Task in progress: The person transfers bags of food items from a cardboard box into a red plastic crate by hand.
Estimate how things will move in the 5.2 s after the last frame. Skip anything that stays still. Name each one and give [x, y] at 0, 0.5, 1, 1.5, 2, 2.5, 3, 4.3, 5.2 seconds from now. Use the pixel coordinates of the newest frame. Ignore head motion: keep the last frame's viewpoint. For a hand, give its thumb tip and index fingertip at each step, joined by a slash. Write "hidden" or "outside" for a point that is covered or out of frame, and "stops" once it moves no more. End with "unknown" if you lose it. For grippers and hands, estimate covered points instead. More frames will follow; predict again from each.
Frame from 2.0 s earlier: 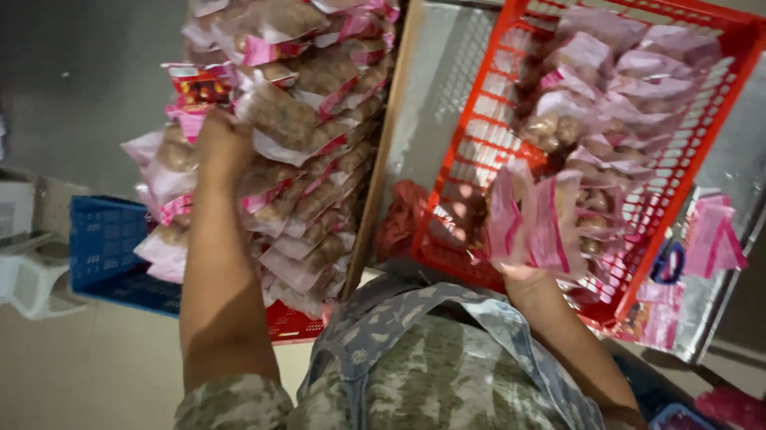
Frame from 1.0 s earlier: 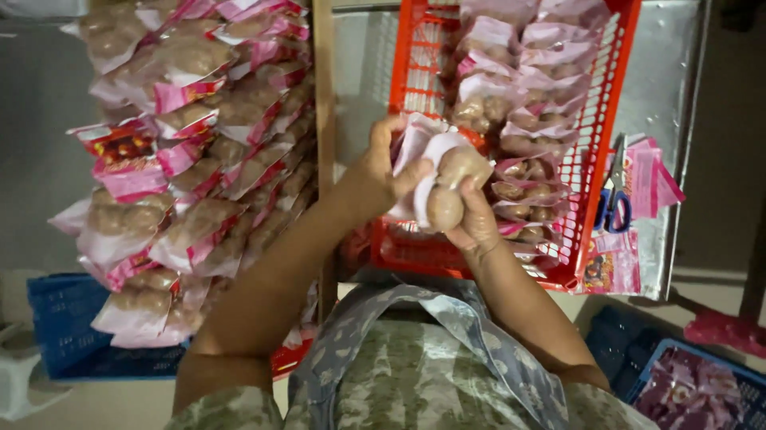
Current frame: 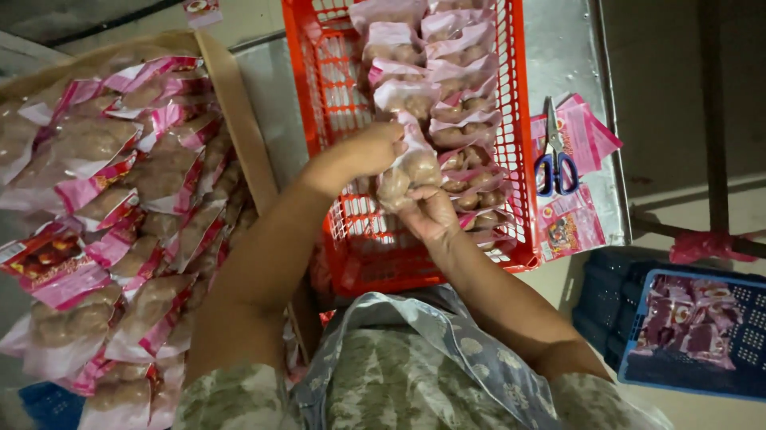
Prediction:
bunch of pink food bags: [409, 149] [419, 159] [401, 136] [399, 151] stops
pink bag of round food: [407, 177] [414, 177] [401, 161] [407, 159] [413, 177] stops
pink bag of round food: hidden hidden hidden [141, 187] [145, 190] [146, 213] [343, 245] [395, 226] [311, 213]
left hand: [408, 147]/[398, 148] [426, 142]/[428, 135] [362, 159]/[360, 149] [305, 234]/[303, 225] [177, 216]/[159, 203] [157, 223]/[163, 211] [228, 286]/[225, 275] [146, 54]/[116, 37] [322, 250]/[341, 261]
right hand: [406, 189]/[399, 169] [411, 172]/[403, 174] [407, 163]/[406, 165] [400, 154]/[399, 166] [399, 194]/[392, 196] [337, 215]/[308, 240] [364, 208]/[346, 225] [445, 188]/[402, 198] [391, 192]/[341, 188]

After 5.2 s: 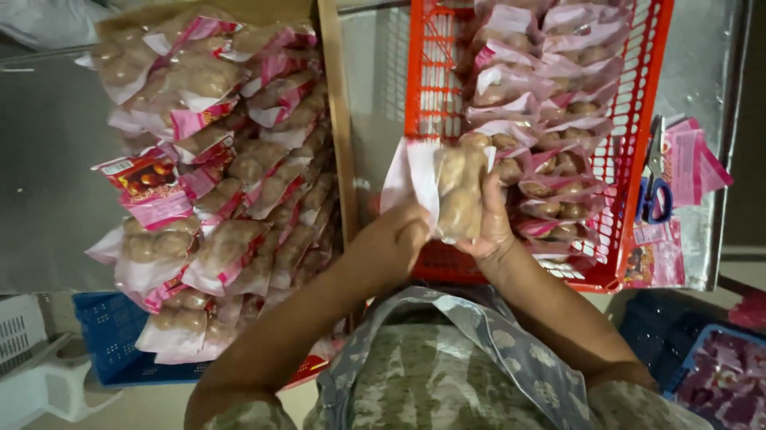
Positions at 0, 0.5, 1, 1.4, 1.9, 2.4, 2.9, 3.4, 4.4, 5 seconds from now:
pink bag of round food: [413, 182] [446, 196] [459, 196] [428, 183] [424, 199] [438, 207] [451, 213] [463, 206] hidden [489, 192]
pink bag of round food: [449, 191] [481, 199] [496, 204] [466, 189] [449, 204] [459, 216] [460, 226] [470, 223] [490, 215] [488, 205]
pink bag of round food: [278, 45] [278, 45] [271, 29] [393, 49] [472, 213] [472, 227] [461, 236] [470, 235] [482, 224] [482, 224]
left hand: [417, 220]/[430, 236] [279, 55]/[281, 31] [232, 26]/[244, 25] [331, 46]/[328, 39] [419, 224]/[402, 194] [441, 219]/[405, 168] [440, 209]/[428, 204] [448, 194]/[439, 198] [510, 206]/[519, 195] [434, 222]/[434, 213]
right hand: [495, 176]/[436, 164] [526, 191]/[483, 174] [551, 189]/[493, 172] [528, 178]/[459, 153] [524, 200]/[460, 184] [523, 212]/[463, 198] [508, 229]/[453, 213] [506, 233]/[457, 213] [495, 229]/[482, 231] [512, 219]/[495, 215]

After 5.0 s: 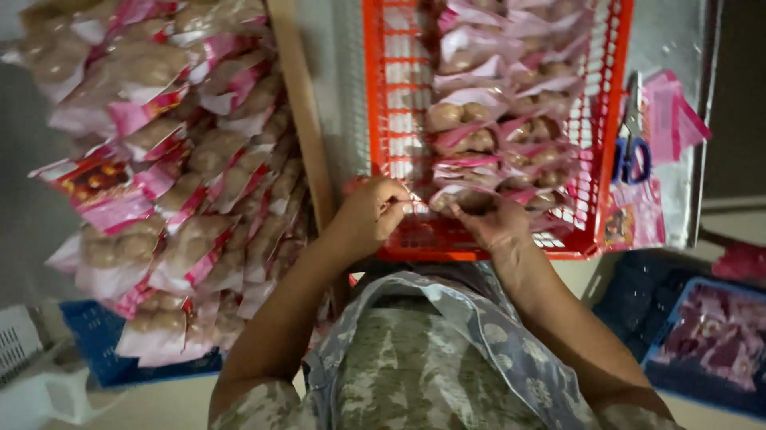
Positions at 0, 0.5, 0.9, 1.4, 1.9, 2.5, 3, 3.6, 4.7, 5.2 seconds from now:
pink bag of round food: hidden hidden hidden hidden hidden [484, 236] [471, 225] [474, 206] [465, 228] [465, 228]
left hand: [409, 205]/[408, 195] [292, 153]/[291, 147] [198, 64]/[173, 6] [205, 53]/[203, 36] unknown
right hand: [494, 194]/[477, 191] [514, 193]/[481, 212] [483, 212]/[466, 207] [499, 202]/[499, 171] [484, 195]/[490, 186] [489, 199]/[486, 189] [496, 201]/[487, 187] [495, 201]/[484, 184] [477, 199]/[482, 186] [381, 259]/[373, 255]

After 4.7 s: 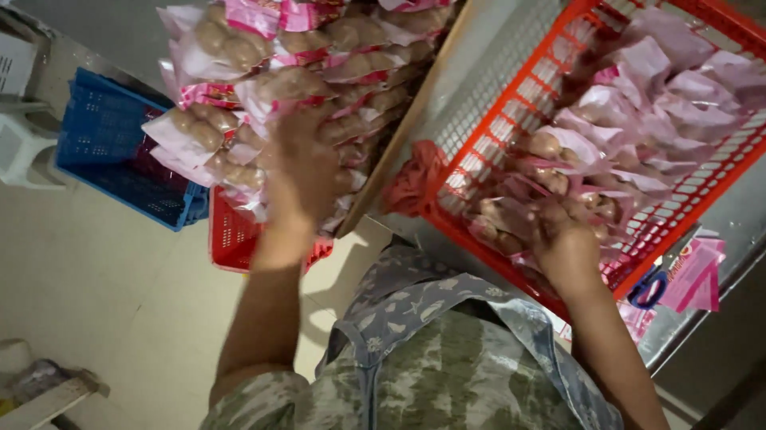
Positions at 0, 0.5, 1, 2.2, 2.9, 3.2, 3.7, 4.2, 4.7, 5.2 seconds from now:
pink bag of round food: [285, 93] [289, 89] [391, 200] [512, 167] [465, 155] [467, 153] [512, 193] [531, 213] [570, 264] [602, 259]
pink bag of round food: hidden hidden hidden outside [481, 166] [496, 175] [544, 215] [560, 238] [611, 295] [655, 287]
pink bag of round food: hidden hidden hidden hidden outside outside outside outside [625, 8] [635, 39]
left hand: [354, 155]/[363, 138] [290, 108]/[302, 90] [371, 214]/[386, 205] outside [496, 119]/[492, 111] [405, 7]/outside outside outside [611, 17]/outside [627, 47]/[648, 30]
right hand: [528, 219]/[538, 213] [430, 204]/[426, 197] [426, 175]/[391, 181] [582, 183]/[538, 148] [530, 166]/[486, 137] [550, 185]/[506, 152] [600, 238]/[567, 192] [612, 251]/[580, 212] [666, 315]/[643, 262] [723, 301]/[701, 254]

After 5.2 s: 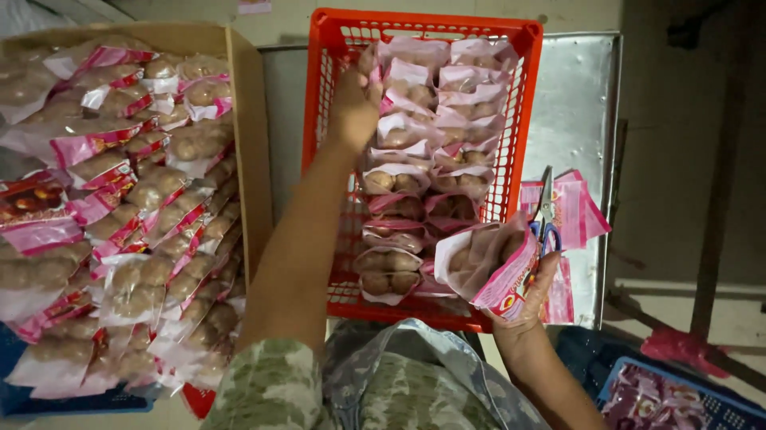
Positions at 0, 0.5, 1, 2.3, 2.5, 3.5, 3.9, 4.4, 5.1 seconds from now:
pink bag of round food: [467, 260] [455, 223] [430, 217] [369, 72] [357, 82] stops
pink bag of round food: [505, 272] [484, 241] [468, 228] [447, 227] [464, 228] [379, 213] [380, 231] [374, 234] [354, 128]
pink bag of round food: [201, 143] [201, 143] [201, 143] [201, 143] [201, 143] [314, 184] [350, 227] [363, 230] [342, 129]
left hand: [371, 83]/[381, 60] [457, 208]/[448, 202] [433, 193]/[429, 198] [370, 87]/[366, 73] [272, 154]/[254, 135] [281, 215]/[278, 210] [332, 236]/[308, 187] [387, 250]/[358, 182] [361, 147]/[336, 119]
right hand: [559, 257]/[522, 224] [534, 221]/[493, 199] [519, 201]/[481, 200] [488, 212]/[441, 209] [490, 201]/[447, 204] [404, 189]/[355, 173] [394, 231]/[376, 221] [375, 187]/[364, 201] [466, 237]/[482, 203]

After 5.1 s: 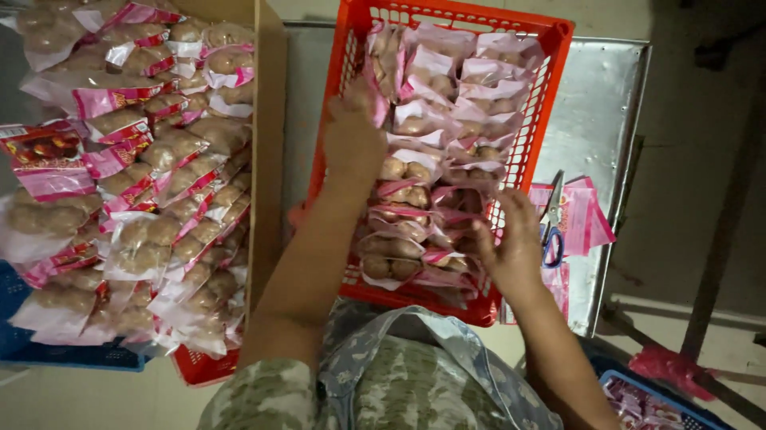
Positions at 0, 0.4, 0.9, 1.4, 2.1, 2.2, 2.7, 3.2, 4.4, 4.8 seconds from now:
pink bag of round food: [373, 105] [378, 106] [374, 115] [377, 122] [377, 122] [377, 122] [377, 122] [377, 122] hidden hidden
pink bag of round food: [361, 105] [368, 106] [363, 116] [366, 124] [366, 124] [366, 124] [366, 124] [366, 124] hidden hidden
pink bag of round food: [174, 148] [174, 148] [174, 148] [174, 148] [169, 149] [168, 150] [164, 147] [219, 167] [356, 95] [372, 97]
left hand: [379, 125]/[357, 94] [401, 125]/[368, 85] [411, 126]/[371, 98] [425, 165]/[410, 123] [183, 186]/[182, 166] [186, 192]/[182, 169] [177, 180]/[175, 172] [162, 146]/[178, 158] [353, 109]/[336, 79] [372, 105]/[359, 89]
right hand: [474, 224]/[494, 191] [466, 226]/[476, 203] [458, 230]/[465, 206] [459, 232]/[462, 207] [461, 230]/[466, 206] [461, 229]/[467, 207] [461, 229]/[465, 207] [383, 236]/[391, 187] [480, 181]/[490, 156] [470, 191]/[482, 164]

